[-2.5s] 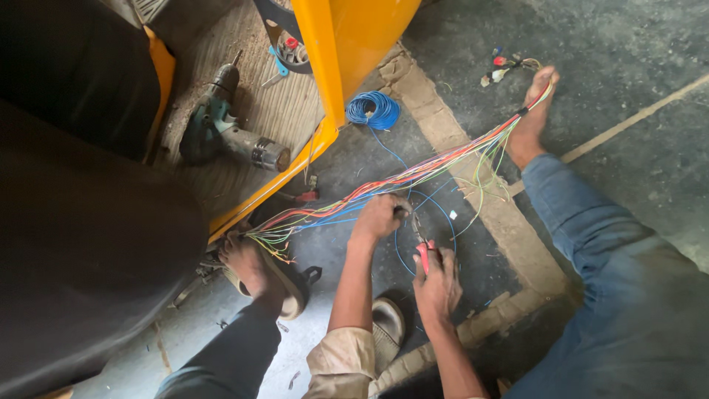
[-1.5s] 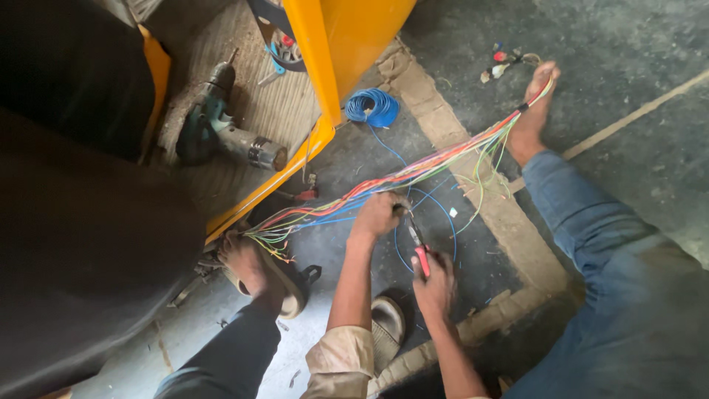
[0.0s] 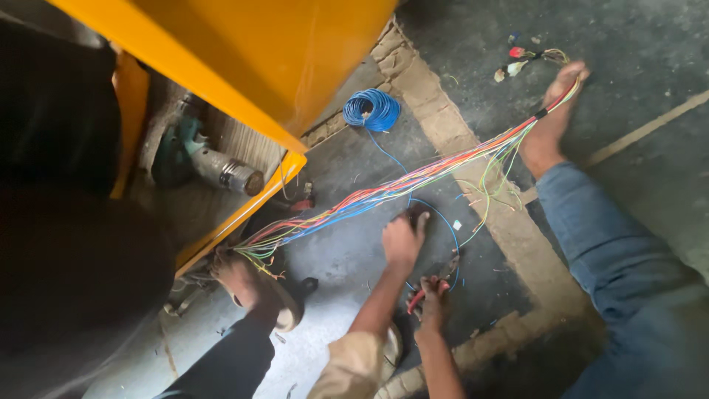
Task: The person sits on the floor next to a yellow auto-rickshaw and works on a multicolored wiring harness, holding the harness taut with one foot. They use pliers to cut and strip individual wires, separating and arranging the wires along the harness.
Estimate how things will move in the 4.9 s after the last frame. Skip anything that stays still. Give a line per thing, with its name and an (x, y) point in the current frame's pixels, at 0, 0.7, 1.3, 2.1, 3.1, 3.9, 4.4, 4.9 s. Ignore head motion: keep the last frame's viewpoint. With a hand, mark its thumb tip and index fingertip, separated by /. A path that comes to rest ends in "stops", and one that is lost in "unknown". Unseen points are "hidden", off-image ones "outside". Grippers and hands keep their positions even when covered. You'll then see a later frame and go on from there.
red-handled pliers: (436, 285) (437, 266) (430, 253) (430, 258) (504, 219) (518, 233) (510, 235) (513, 266)
loose blue wire: (427, 206) (382, 231) (362, 248) (353, 242) (356, 250) (442, 288) (414, 229) (451, 298)
light green harness wire: (485, 211) (485, 211) (485, 211) (485, 211) (487, 200) (491, 211) (488, 205) (492, 197)
left hand: (427, 214)/(413, 213) (428, 213)/(411, 209) (414, 235)/(419, 230) (417, 247)/(420, 242) (427, 245)/(421, 242) (457, 222)/(455, 208) (461, 232)/(470, 214) (490, 232)/(493, 226)
right hand: (423, 280)/(426, 283) (426, 268)/(424, 275) (421, 262)/(430, 260) (420, 263)/(430, 264) (497, 210)/(493, 208) (533, 235)/(514, 227) (525, 234)/(500, 229) (505, 280)/(516, 264)

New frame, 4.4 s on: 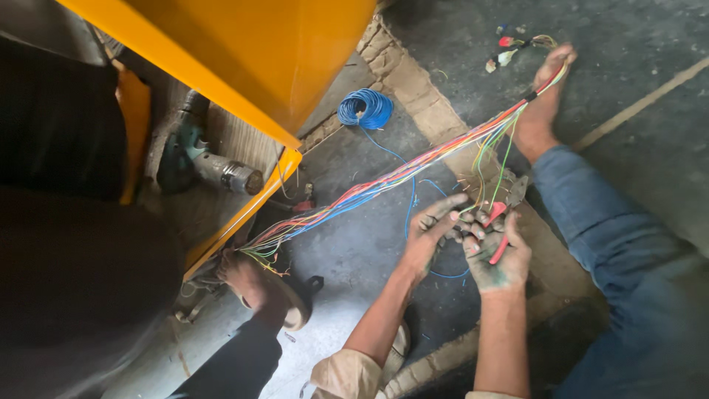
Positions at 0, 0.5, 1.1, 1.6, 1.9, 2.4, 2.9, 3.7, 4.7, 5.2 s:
red-handled pliers: (504, 215) (506, 242) (514, 249) (528, 244) (501, 243) (502, 241) (496, 243) (517, 247) (507, 268) (507, 268)
loose blue wire: (411, 216) (449, 276) (448, 276) (442, 275) (447, 277) (446, 278) (446, 278) (444, 276) (417, 291) (430, 298)
light green harness wire: (481, 188) (484, 179) (489, 188) (483, 184) (485, 183) (483, 180) (483, 181) (480, 184) (434, 188) (473, 208)
left hand: (456, 214)/(464, 197) (481, 211)/(484, 205) (504, 243)/(497, 227) (477, 216)/(485, 197) (481, 218)/(487, 191) (479, 223)/(489, 190) (481, 236)/(492, 191) (476, 216)/(463, 185) (398, 220)/(397, 215) (426, 253)/(434, 239)
right hand: (518, 213)/(493, 210) (499, 256)/(509, 240) (506, 260)/(516, 263) (514, 254)/(515, 242) (494, 250)/(491, 239) (491, 251)/(500, 243) (488, 255)/(498, 253) (502, 250)/(500, 247) (441, 213)/(440, 216) (445, 243)/(447, 238)

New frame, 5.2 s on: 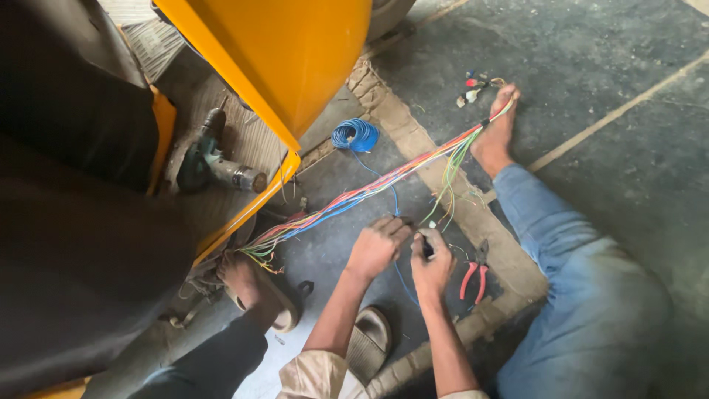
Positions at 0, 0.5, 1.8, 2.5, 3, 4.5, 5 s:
red-handled pliers: (476, 273) (476, 273) (476, 273) (476, 273) (476, 273) (481, 266) (457, 269)
loose blue wire: (405, 284) (413, 308) (421, 307) (421, 305) (421, 304) (434, 296) (411, 299)
left hand: (401, 244)/(407, 232) (409, 247)/(406, 239) (413, 243)/(420, 250) (418, 253)/(410, 245) (417, 248)/(413, 243) (409, 243)/(416, 248) (420, 242)/(426, 240)
right hand: (418, 238)/(420, 234) (423, 244)/(421, 241) (426, 247)/(426, 241) (428, 246)/(427, 240) (428, 244)/(426, 239) (451, 255)/(481, 260) (448, 257)/(455, 255)

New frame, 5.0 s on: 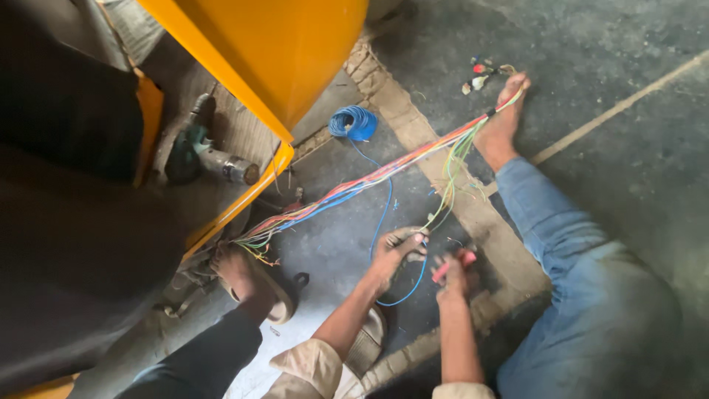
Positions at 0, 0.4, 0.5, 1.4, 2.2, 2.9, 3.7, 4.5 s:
red-handled pliers: (455, 264) (440, 271) (435, 276) (437, 284) (461, 285) (436, 285) stops
loose blue wire: (408, 295) (389, 298) (388, 297) (400, 289) (394, 288) (386, 283) (352, 263) (331, 234)
light green harness wire: (443, 203) (445, 206) (446, 207) (444, 206) (440, 203) (422, 196) (416, 194) (380, 179)
left hand: (418, 237)/(425, 235) (422, 240)/(425, 236) (422, 242)/(424, 237) (418, 238)/(422, 231) (422, 245)/(425, 241) (380, 232)/(374, 231) (255, 241)/(259, 242) (253, 246)/(257, 247)
right hand: (446, 250)/(453, 248) (452, 269)/(429, 262) (448, 273)/(420, 267) (449, 283)/(425, 279) (461, 272)/(458, 271) (415, 210)/(406, 214) (398, 226)/(409, 224) (350, 211)/(349, 209)

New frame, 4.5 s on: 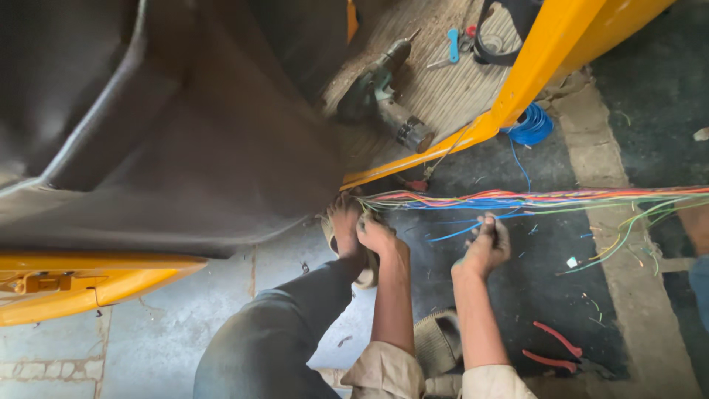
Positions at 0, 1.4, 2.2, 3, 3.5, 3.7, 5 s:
red-handled pliers: (567, 355) (567, 355) (567, 355) (567, 355) (567, 355) (567, 355) (421, 246)
loose blue wire: (454, 234) hidden (444, 211) (449, 215) (452, 216) (457, 214) (462, 218)
light green harness wire: (565, 208) hidden (565, 194) stops
left hand: (371, 210)/(374, 212) (406, 192)/(407, 199) (413, 194)/(420, 184) (416, 193)/(433, 183) (415, 195)/(423, 186) (415, 194)/(428, 188) (420, 199)/(429, 190)
right hand: (487, 219)/(486, 217) (409, 202)/(413, 200) (401, 200)/(405, 200) (395, 201)/(399, 198) (391, 201)/(399, 197) (400, 206)/(403, 205) (411, 248)/(412, 248)

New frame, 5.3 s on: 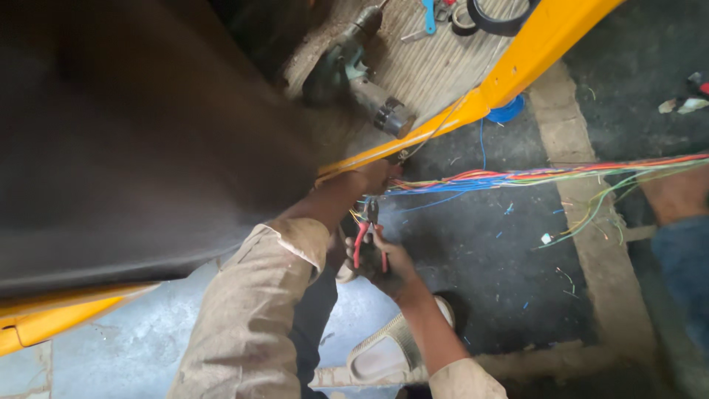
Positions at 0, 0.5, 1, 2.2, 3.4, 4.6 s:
red-handled pliers: (369, 231) (368, 222) (372, 224) (516, 329) (581, 274) (496, 272)
loose blue wire: (432, 203) (430, 203) (434, 207) (544, 288) (516, 283) (483, 279)
light green harness wire: (554, 177) (554, 177) (554, 177) (554, 177) (598, 206) (586, 223)
left hand: (387, 183)/(402, 174) (383, 185)/(404, 174) (381, 192)/(404, 173) (484, 293)/(493, 285) (536, 254)/(546, 250) (456, 252)/(464, 262)
right hand: (379, 231)/(364, 234) (376, 217)/(366, 224) (379, 219)/(369, 223) (501, 322)/(490, 326) (555, 281)/(565, 272) (497, 257)/(489, 271)

